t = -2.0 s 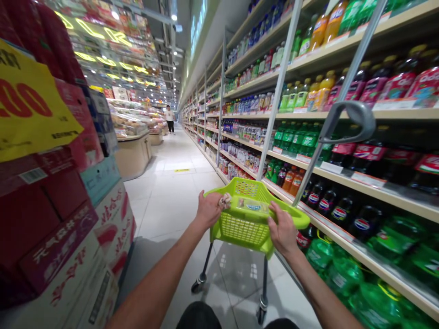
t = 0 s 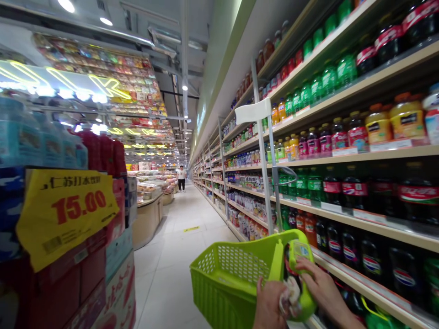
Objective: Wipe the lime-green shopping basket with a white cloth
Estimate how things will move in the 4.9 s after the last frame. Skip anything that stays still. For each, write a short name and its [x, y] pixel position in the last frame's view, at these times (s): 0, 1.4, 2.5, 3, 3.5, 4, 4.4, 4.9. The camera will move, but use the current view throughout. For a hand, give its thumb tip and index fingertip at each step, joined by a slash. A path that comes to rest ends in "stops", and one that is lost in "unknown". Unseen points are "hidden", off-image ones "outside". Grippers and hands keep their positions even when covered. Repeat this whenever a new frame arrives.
lime-green shopping basket cart: [244, 279] [250, 308] [254, 311] [253, 316] [252, 311] [253, 318] [257, 317] [252, 313]
white cloth: [292, 296] [258, 309] [238, 312] [215, 312] [195, 307] [190, 301] [226, 311] [238, 313]
left hand: [284, 297]/[291, 294] [255, 310]/[260, 302] [229, 321]/[237, 307] [209, 321]/[218, 305] [187, 317]/[194, 302] [185, 314]/[190, 301] [215, 318]/[223, 303] [227, 323]/[237, 306]
right hand: [299, 272]/[294, 272] [329, 302]/[324, 310] [297, 311]/[291, 310] [296, 313]/[288, 308] [293, 314]/[286, 307] [294, 316]/[287, 306] [293, 312]/[288, 305] [290, 313]/[283, 304]

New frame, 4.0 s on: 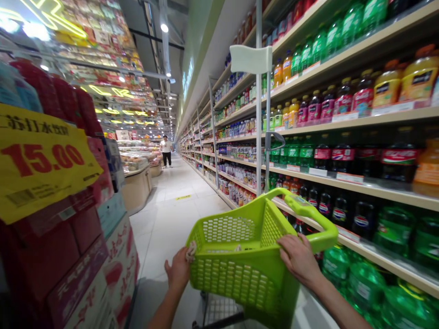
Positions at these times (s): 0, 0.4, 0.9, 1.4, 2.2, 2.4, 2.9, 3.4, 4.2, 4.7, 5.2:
lime-green shopping basket cart: [248, 256] [251, 255] [247, 253] [250, 257] [246, 250] [245, 252] [246, 251] [243, 246] [245, 251] stops
white cloth: [191, 250] [224, 254] [234, 254] [263, 249] [287, 232] [290, 230] [291, 272] [286, 267] [300, 225] [307, 222] [292, 234]
left hand: [187, 259]/[190, 250] [215, 260]/[221, 249] [225, 262]/[233, 250] [262, 246]/[263, 241] [234, 270]/[229, 244] [232, 272]/[229, 244] [238, 273]/[233, 244] [237, 274]/[235, 244] [233, 277]/[232, 246] stops
right hand: [283, 251]/[277, 246] [282, 249]/[278, 245] [280, 250]/[274, 245] [275, 248]/[269, 233] [291, 246]/[279, 234] [298, 242]/[284, 234] [298, 283]/[285, 271] [292, 277]/[281, 270] [303, 241]/[293, 227] [310, 241]/[300, 228] [297, 250]/[286, 240]

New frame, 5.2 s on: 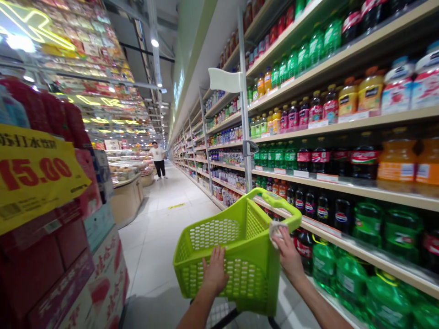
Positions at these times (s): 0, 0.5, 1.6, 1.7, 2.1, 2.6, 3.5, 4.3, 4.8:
white cloth: [276, 231] [277, 226] [252, 234] [248, 236] [258, 235] [248, 241] [190, 257] [205, 259] [187, 260]
left hand: [223, 277]/[223, 248] [222, 278]/[222, 248] [227, 267]/[226, 242] [239, 249]/[239, 231] [259, 240]/[257, 235] [242, 246]/[241, 238] [182, 261]/[191, 248] [201, 260]/[206, 250] [188, 259]/[192, 253]
right hand: [282, 246]/[272, 238] [281, 239]/[271, 231] [259, 252]/[247, 241] [254, 254]/[242, 239] [262, 244]/[256, 229] [258, 244]/[254, 231] [261, 248]/[256, 236] stops

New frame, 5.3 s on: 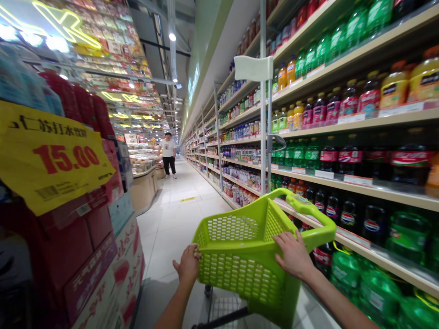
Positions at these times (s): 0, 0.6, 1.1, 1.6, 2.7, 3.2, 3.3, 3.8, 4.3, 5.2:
lime-green shopping basket cart: [257, 254] [253, 250] [255, 251] [254, 251] [248, 247] [253, 251] [252, 250] [256, 248] [258, 248] [269, 252]
white cloth: [197, 253] [225, 248] [217, 247] hidden [222, 246] [217, 249] [252, 252] [243, 250] [231, 249] [205, 252]
left hand: [197, 253]/[202, 245] [223, 252]/[229, 242] [214, 250]/[219, 241] unknown
right hand: [278, 252]/[272, 237] [278, 251]/[271, 239] [278, 251]/[271, 237] [278, 250]/[271, 238] [283, 250]/[273, 234] [292, 249]/[279, 233] [291, 249]/[278, 234] [283, 249]/[274, 242] [285, 252]/[274, 243] [290, 253]/[279, 244]

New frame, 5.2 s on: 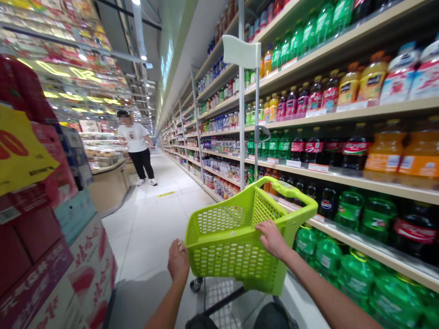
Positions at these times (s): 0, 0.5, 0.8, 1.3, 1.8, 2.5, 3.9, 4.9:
white cloth: [182, 247] [230, 230] [227, 229] [284, 214] [280, 212] [281, 222] [198, 242] [204, 245]
left hand: [182, 248]/[180, 238] [233, 232]/[234, 221] [224, 238]/[221, 227] [212, 256]/[213, 234] [211, 259]/[211, 235] unknown
right hand: [263, 237]/[253, 230] [237, 245]/[232, 224] [233, 236]/[225, 227] [283, 215]/[274, 209] [282, 213]/[274, 207] [284, 238]/[275, 227] [202, 255]/[194, 249] [208, 254]/[201, 248]

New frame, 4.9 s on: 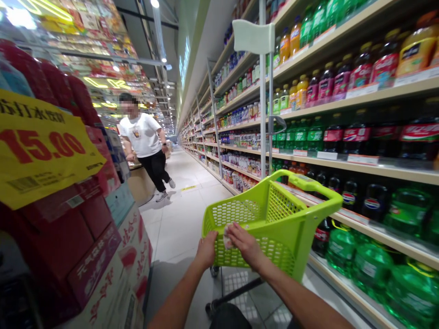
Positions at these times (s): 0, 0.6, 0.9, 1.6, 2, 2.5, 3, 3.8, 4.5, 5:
lime-green shopping basket cart: [263, 230] [263, 231] [262, 231] [260, 228] [258, 228] [254, 227] [253, 227] [252, 228] stops
white cloth: [229, 238] [245, 241] [250, 238] [268, 253] [281, 245] [292, 237] [305, 240] [303, 203] [288, 210] [284, 211]
left hand: [214, 247]/[219, 233] [221, 250]/[228, 230] [226, 248]/[232, 228] [239, 250]/[245, 228] [254, 248]/[258, 225] [260, 246]/[264, 223] [265, 248]/[269, 223] [260, 249]/[262, 223] [245, 250]/[247, 225] [232, 250]/[236, 227]
right hand: [234, 246]/[227, 240] [248, 252]/[239, 246] [256, 245]/[248, 237] [270, 254]/[260, 247] [284, 246]/[274, 238] [301, 241]/[290, 231] [321, 241]/[306, 231] [303, 211]/[293, 204] [293, 212]/[284, 208] [287, 214]/[279, 208]

